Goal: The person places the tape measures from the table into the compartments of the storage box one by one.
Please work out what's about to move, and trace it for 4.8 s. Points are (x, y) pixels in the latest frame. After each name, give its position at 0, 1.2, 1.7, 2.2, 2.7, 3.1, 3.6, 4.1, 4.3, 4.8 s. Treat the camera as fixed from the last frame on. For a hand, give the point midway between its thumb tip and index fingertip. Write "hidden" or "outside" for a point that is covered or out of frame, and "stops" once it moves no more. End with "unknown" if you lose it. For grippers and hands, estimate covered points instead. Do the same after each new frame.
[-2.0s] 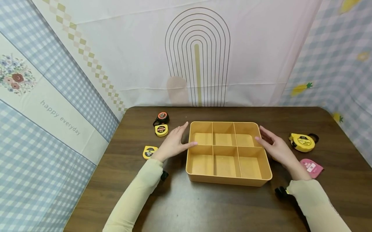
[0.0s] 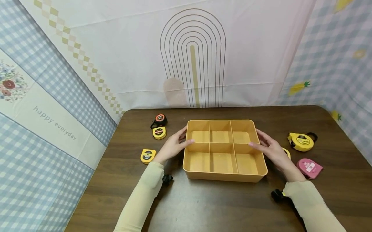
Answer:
left hand: (192, 132) (192, 133) (188, 128) (179, 120) (174, 115) (171, 113) (168, 112) (164, 113) stops

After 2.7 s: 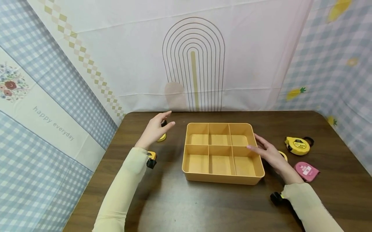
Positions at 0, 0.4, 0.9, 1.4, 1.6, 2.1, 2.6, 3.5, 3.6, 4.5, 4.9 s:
left hand: (175, 117) (171, 116) (169, 115) (164, 115) (164, 116) (163, 115) (164, 113) (162, 114) (162, 115) (164, 118) (166, 119)

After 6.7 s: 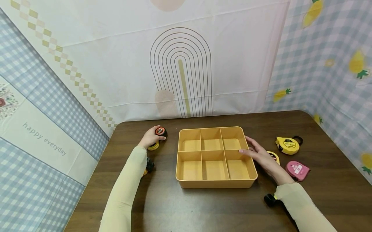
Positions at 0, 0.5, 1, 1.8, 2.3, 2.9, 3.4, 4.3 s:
black and orange tape measure: (161, 133) (162, 133) (164, 134) (164, 135) (163, 132) (162, 129) (160, 126) (157, 118)
left hand: (164, 131) (165, 132) (167, 133) (167, 134) (167, 131) (165, 128) (164, 125) (161, 117)

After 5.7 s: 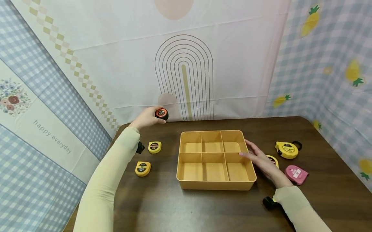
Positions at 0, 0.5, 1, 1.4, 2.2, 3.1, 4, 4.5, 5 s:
black and orange tape measure: (162, 114) (167, 112) (172, 111) (176, 111) (185, 111) (198, 113) (206, 115) (210, 113) (216, 112)
left hand: (166, 114) (171, 112) (177, 111) (180, 110) (189, 111) (202, 113) (210, 114) (214, 113) (220, 113)

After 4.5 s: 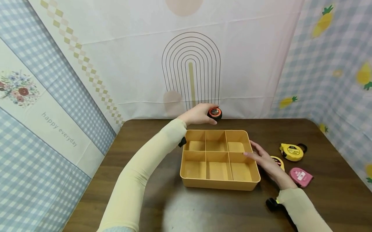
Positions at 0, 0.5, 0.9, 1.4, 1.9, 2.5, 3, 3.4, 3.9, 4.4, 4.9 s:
black and orange tape measure: (215, 113) (221, 113) (225, 114) (232, 118) (241, 122) (243, 128) (242, 134) (241, 136) stops
left hand: (220, 114) (225, 113) (229, 115) (236, 118) (245, 122) (247, 129) (246, 135) (245, 137) stops

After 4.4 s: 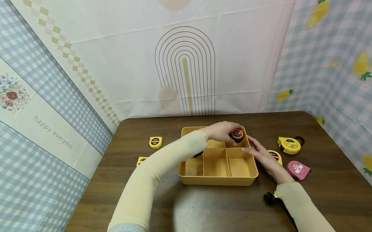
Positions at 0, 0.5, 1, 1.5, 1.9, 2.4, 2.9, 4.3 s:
black and orange tape measure: (237, 135) (237, 135) (237, 136) (238, 135) (238, 136) (237, 137) (233, 144) (233, 144)
left hand: (241, 136) (241, 137) (241, 137) (241, 138) (241, 138) (241, 137) (242, 130) (233, 128)

